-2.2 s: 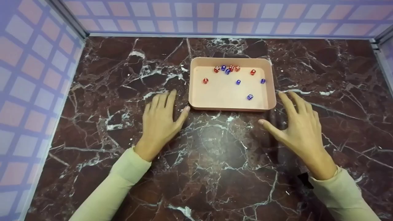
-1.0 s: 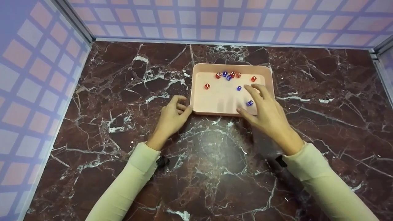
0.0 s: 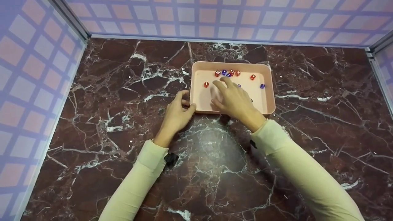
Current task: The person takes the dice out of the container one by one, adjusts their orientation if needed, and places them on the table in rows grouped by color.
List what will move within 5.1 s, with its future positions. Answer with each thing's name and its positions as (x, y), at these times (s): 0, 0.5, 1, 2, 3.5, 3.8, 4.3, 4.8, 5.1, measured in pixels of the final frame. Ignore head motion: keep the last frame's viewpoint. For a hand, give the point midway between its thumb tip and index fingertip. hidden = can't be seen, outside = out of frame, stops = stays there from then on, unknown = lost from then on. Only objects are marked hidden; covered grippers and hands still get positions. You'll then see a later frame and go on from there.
red die with white pips: (206, 85) hidden hidden hidden (206, 113) (201, 124) (198, 127) stops
right hand: (211, 88) (200, 83) (203, 91) (213, 96) (201, 110) (196, 122) stops

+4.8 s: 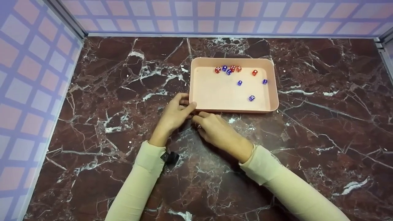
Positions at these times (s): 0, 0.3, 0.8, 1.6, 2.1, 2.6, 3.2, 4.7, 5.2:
right hand: (194, 122) (194, 123) (197, 124) (219, 103) (243, 78) (248, 68) (248, 78) (250, 86) (251, 88)

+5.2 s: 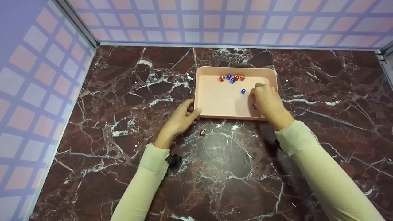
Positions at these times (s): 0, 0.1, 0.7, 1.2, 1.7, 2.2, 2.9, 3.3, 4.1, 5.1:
red die with white pips: hidden hidden (251, 100) (230, 119) (220, 129) (215, 131) (212, 132) stops
right hand: (254, 96) (254, 94) (247, 98) (225, 117) (214, 129) (209, 129) (207, 131) (207, 130) (224, 105) (236, 80)

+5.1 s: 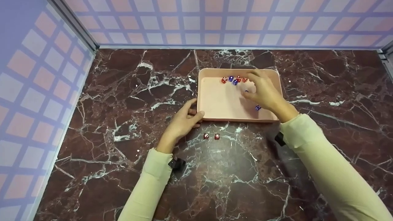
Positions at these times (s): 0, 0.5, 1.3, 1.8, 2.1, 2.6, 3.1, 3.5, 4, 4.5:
red die with white pips: (239, 79) (239, 79) (240, 83) (239, 94) (237, 104) hidden hidden hidden (236, 112) (236, 108)
right hand: (239, 82) (235, 78) (238, 83) (235, 94) (235, 103) (237, 110) (238, 109) (234, 112) (234, 112) (231, 107)

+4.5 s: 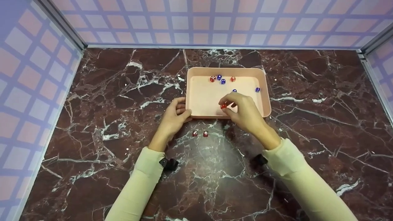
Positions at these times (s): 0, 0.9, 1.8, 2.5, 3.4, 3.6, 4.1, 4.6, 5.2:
red die with white pips: (223, 106) (223, 133) stops
right hand: (219, 105) (217, 133) (219, 133) (218, 133) (222, 131) (228, 135) (230, 122) (233, 94) (230, 85)

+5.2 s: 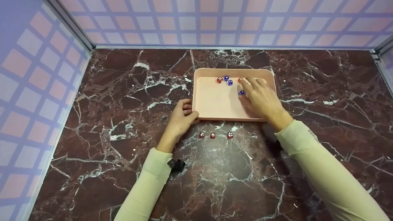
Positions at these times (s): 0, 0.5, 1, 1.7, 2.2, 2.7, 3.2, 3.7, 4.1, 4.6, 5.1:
red die with white pips: (240, 80) (240, 80) (241, 81) (236, 95) (237, 103) (238, 106) hidden hidden hidden (239, 102) (249, 131)
right hand: (237, 86) (232, 84) (234, 89) (233, 95) (235, 102) (235, 104) (237, 103) (236, 105) (236, 104) (235, 103) (243, 131)

